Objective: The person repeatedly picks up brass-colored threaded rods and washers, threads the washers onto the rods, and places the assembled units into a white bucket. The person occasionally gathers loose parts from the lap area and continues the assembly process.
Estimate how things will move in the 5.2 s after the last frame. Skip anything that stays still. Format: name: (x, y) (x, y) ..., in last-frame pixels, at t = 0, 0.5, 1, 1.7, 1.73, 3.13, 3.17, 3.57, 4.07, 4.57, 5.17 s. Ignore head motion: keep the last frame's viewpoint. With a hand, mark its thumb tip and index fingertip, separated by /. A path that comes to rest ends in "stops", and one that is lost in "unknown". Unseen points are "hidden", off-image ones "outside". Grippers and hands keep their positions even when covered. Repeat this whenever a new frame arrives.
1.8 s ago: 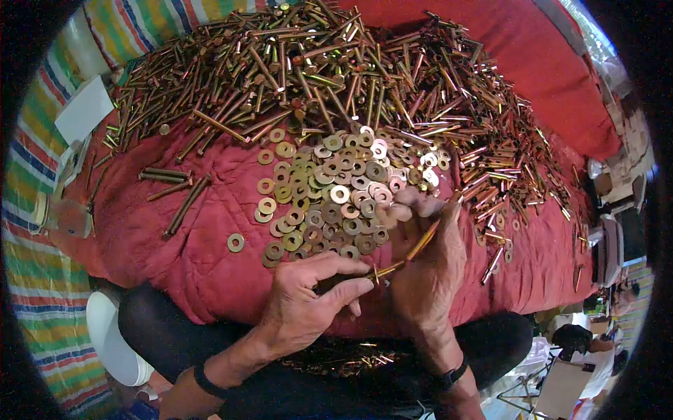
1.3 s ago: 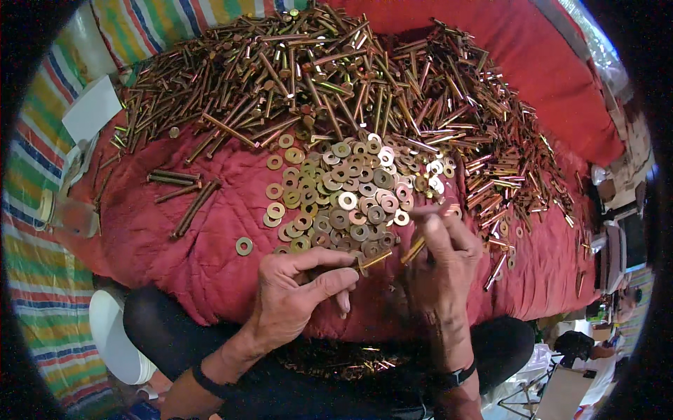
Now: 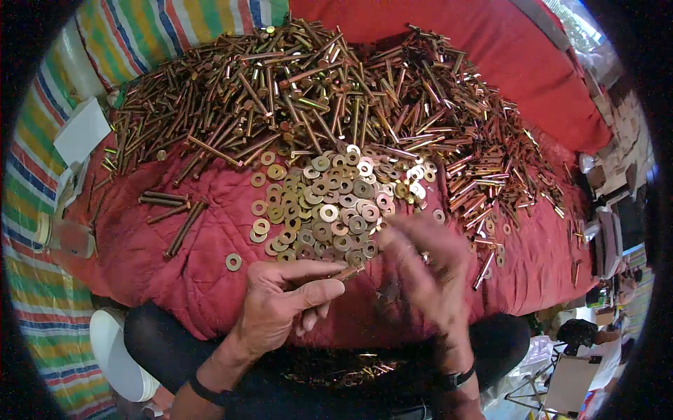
long brass bolt: (331, 279) (331, 284) (324, 283) (321, 300) (320, 300) (330, 297) (331, 297) (330, 298) (337, 317) hidden hidden
small brass nut: hidden hidden (389, 235) (369, 291) (368, 291) (365, 286) (364, 286) (362, 288) (367, 311) hidden hidden
left hand: (331, 290)/(336, 274) (331, 291)/(336, 282) (328, 279)/(333, 284) (327, 286)/(330, 306) (327, 287)/(331, 307) (330, 295)/(335, 295) (329, 295)/(334, 297) (333, 292)/(339, 298) (342, 311)/(343, 316) (187, 223)/(181, 194) (171, 218)/(169, 200)
right hand: (385, 250)/(383, 233) (412, 211)/(416, 195) (395, 240)/(394, 223) (369, 304)/(362, 279) (370, 303)/(363, 278) (367, 294)/(372, 263) (368, 296)/(371, 264) (365, 298)/(371, 274) (364, 289)/(371, 281) (455, 184)/(464, 167) (477, 194)/(474, 174)

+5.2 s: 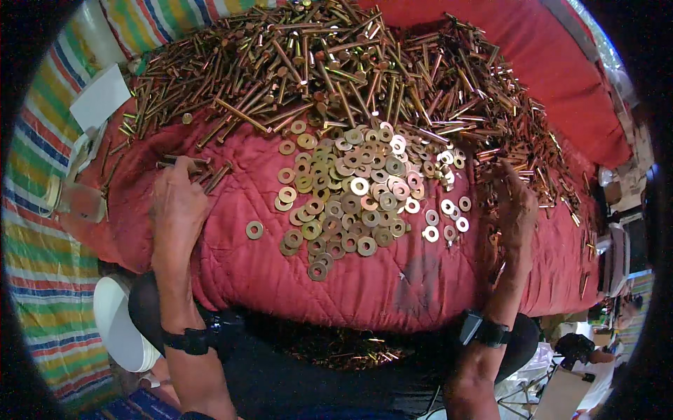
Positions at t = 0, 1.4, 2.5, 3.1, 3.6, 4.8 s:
long brass bolt: hidden (350, 236) (352, 244) (381, 246) (370, 237) (353, 258)
flat brass washer: hidden hidden (382, 237) (395, 243) (372, 236) hidden
brass sleeve tube: hidden (417, 231) (411, 257) (446, 215) (436, 205) hidden
left hand: (189, 183)/(188, 164) (345, 224)/(347, 203) (347, 246)/(336, 245) (357, 253)/(341, 250) (345, 244)/(330, 245) (353, 254)/(362, 252)
right hand: (501, 188)/(500, 167) (398, 245)/(397, 232) (401, 254)/(398, 238) (480, 200)/(461, 179) (451, 194)/(442, 177) (444, 194)/(449, 178)

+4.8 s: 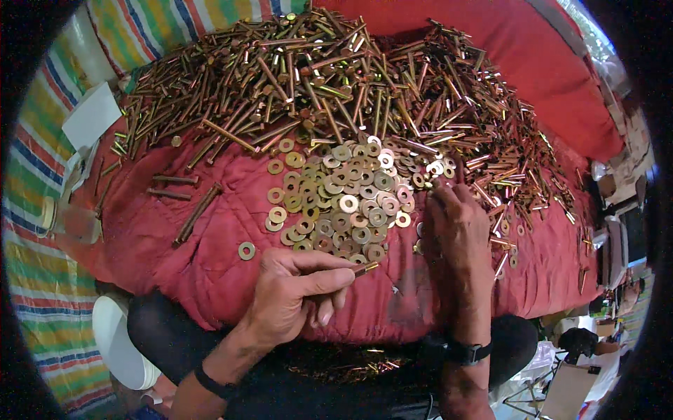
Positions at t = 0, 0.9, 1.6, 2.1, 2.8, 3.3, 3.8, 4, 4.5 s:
long brass bolt: (345, 276) (337, 295) (350, 291) (348, 292) (348, 291) (353, 337) hidden hidden hidden
small brass nut: hidden (380, 287) (387, 284) (383, 286) (382, 285) (382, 342) hidden hidden hidden
long brass bolt: (196, 213) (196, 213) (196, 213) (196, 213) (196, 213) (196, 213) (196, 213) (203, 206) (243, 210)
long brass bolt: (201, 213) (201, 213) (201, 213) (201, 213) (201, 213) (201, 213) (201, 213) (211, 205) (262, 224)
left hand: (345, 272)/(354, 269) (348, 284)/(346, 302) (353, 292)/(356, 291) (352, 290)/(355, 289) (352, 288)/(355, 292) (358, 319)/(351, 316) (201, 206)/(195, 187) (202, 217)/(202, 198) (265, 217)/(261, 200)
right hand: (435, 204)/(439, 188) (383, 298)/(382, 275) (404, 268)/(400, 276) (380, 292)/(382, 269) (379, 293)/(383, 267) (413, 248)/(421, 253) (484, 195)/(490, 180) (485, 191)/(483, 179) (388, 223)/(392, 211)

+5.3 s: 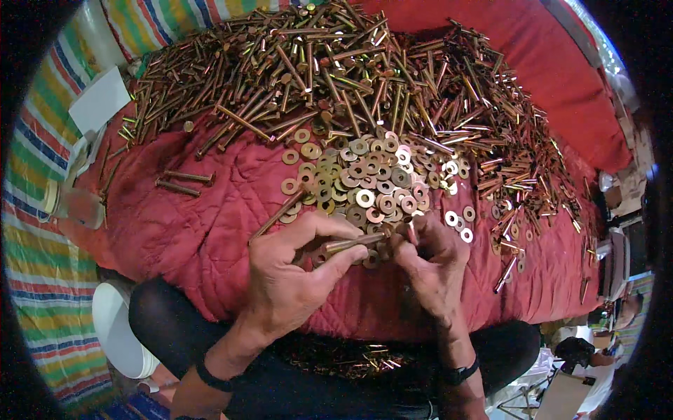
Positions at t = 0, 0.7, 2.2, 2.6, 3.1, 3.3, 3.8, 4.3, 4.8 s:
long brass bolt: (352, 244) (360, 258) (366, 282) (354, 272) (342, 287) (340, 293) (351, 291) (354, 285) (358, 287)
flat brass washer: (388, 236) (380, 251) hidden hidden hidden hidden hidden hidden hidden
brass sleeve tube: (412, 231) (404, 259) hidden hidden (320, 294) (324, 295) hidden hidden hidden
small brass nut: hidden hidden hidden (436, 204) (394, 279) (391, 284) (393, 282) (395, 274) (396, 278)
left hand: (355, 246)/(352, 233) (360, 263)/(368, 245) (372, 285)/(380, 275) (356, 267)/(359, 269) (352, 277)/(354, 285) (355, 279)/(356, 289) (360, 286)/(356, 290) (363, 279)/(364, 279) (363, 284)/(365, 285)
right hand: (396, 245)/(397, 237) (393, 269)/(396, 244) (446, 200)/(450, 185) (444, 214)/(438, 208) (395, 289)/(393, 266) (398, 293)/(390, 276) (391, 290)/(395, 271) (421, 262)/(412, 274) (397, 288)/(402, 269)

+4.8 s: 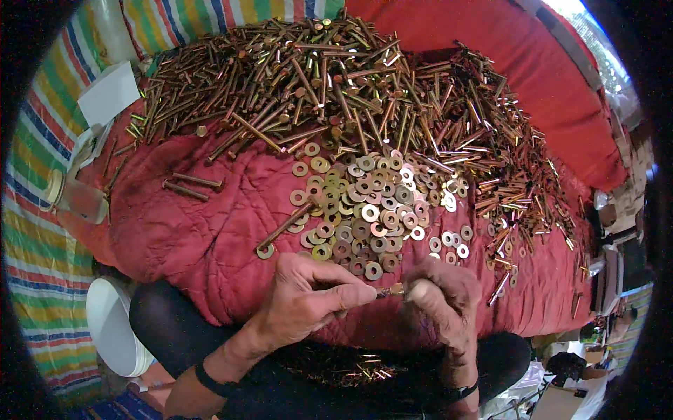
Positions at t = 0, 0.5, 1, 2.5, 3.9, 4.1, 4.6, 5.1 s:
long brass bolt: (285, 226) (285, 226) (285, 226) (306, 229) (364, 276) (356, 274) (362, 273) (365, 283)
flat brass washer: hidden hidden hidden hidden (380, 269) (368, 269) (362, 272) hidden
brass sleeve tube: hidden hidden hidden (420, 216) (396, 262) (388, 269) (406, 265) hidden
left hand: (367, 293)/(367, 295) (366, 287)/(368, 294) (366, 285)/(366, 295) (302, 231)/(305, 203) (359, 299)/(358, 298) (352, 283)/(352, 282) (352, 282)/(341, 277) (338, 246)/(370, 267)
right hand: (398, 298)/(403, 281) (388, 301)/(395, 277) (381, 295)/(391, 281) (416, 223)/(415, 231) (396, 276)/(396, 254) (392, 277)/(394, 253) (419, 276)/(415, 246) (358, 328)/(346, 300)

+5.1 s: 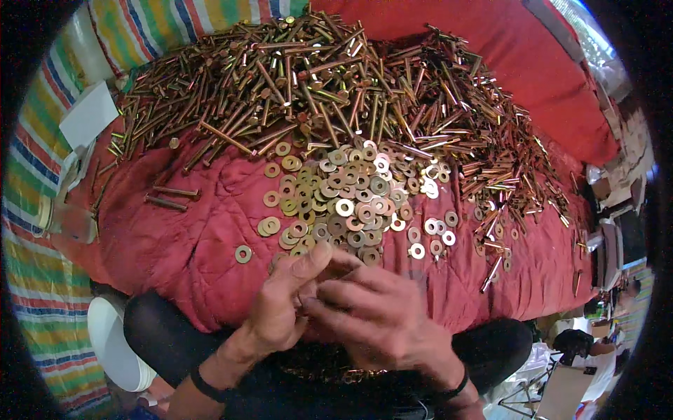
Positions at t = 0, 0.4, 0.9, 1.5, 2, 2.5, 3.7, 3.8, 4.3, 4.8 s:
long brass bolt: (342, 280) (346, 287) (344, 287) (335, 281) (328, 300) (343, 300) (344, 298) (344, 298) (342, 298) hidden
small brass nut: hidden hidden hidden (416, 226) (378, 289) (379, 292) (379, 292) (379, 289) (373, 293) hidden
left hand: (310, 244)/(348, 263) (351, 287)/(364, 277) (350, 286)/(358, 279) (337, 277)/(345, 277) (340, 288)/(343, 300) (348, 297)/(349, 298) (349, 296)/(354, 296) (349, 295)/(353, 295) (347, 295)/(350, 299) (211, 194)/(216, 169)
right hand: (341, 326)/(323, 299) (434, 215)/(433, 198) (424, 199)/(425, 186) (416, 235)/(410, 218) (379, 306)/(378, 287) (378, 301)/(377, 279) (376, 304)/(377, 277) (378, 305)/(384, 275) (366, 295)/(376, 280) (473, 185)/(473, 167)

